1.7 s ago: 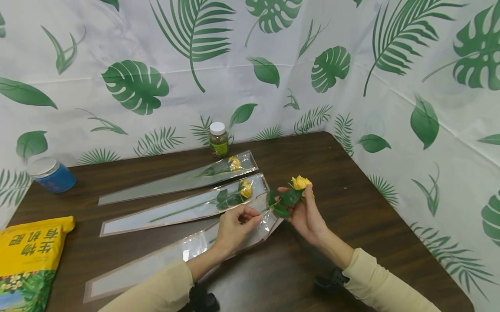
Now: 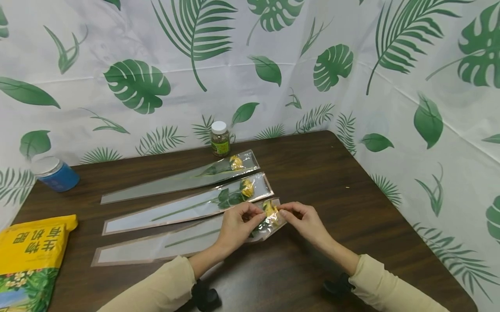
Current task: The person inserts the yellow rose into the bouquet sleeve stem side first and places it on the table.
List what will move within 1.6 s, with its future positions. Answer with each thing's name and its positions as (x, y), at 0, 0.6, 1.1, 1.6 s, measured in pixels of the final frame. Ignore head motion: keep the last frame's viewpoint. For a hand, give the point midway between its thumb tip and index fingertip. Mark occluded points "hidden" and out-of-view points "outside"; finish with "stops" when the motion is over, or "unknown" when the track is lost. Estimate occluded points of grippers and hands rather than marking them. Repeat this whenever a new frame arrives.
yellow rose with stem and leaves: (266, 212) (258, 230) (238, 238) (239, 236)
clear bouquet sleeve with pink border: (191, 237) (186, 244) (180, 250) hidden
left hand: (266, 215) (263, 220) (236, 237) unknown
right hand: (282, 210) (275, 217) (283, 234) unknown

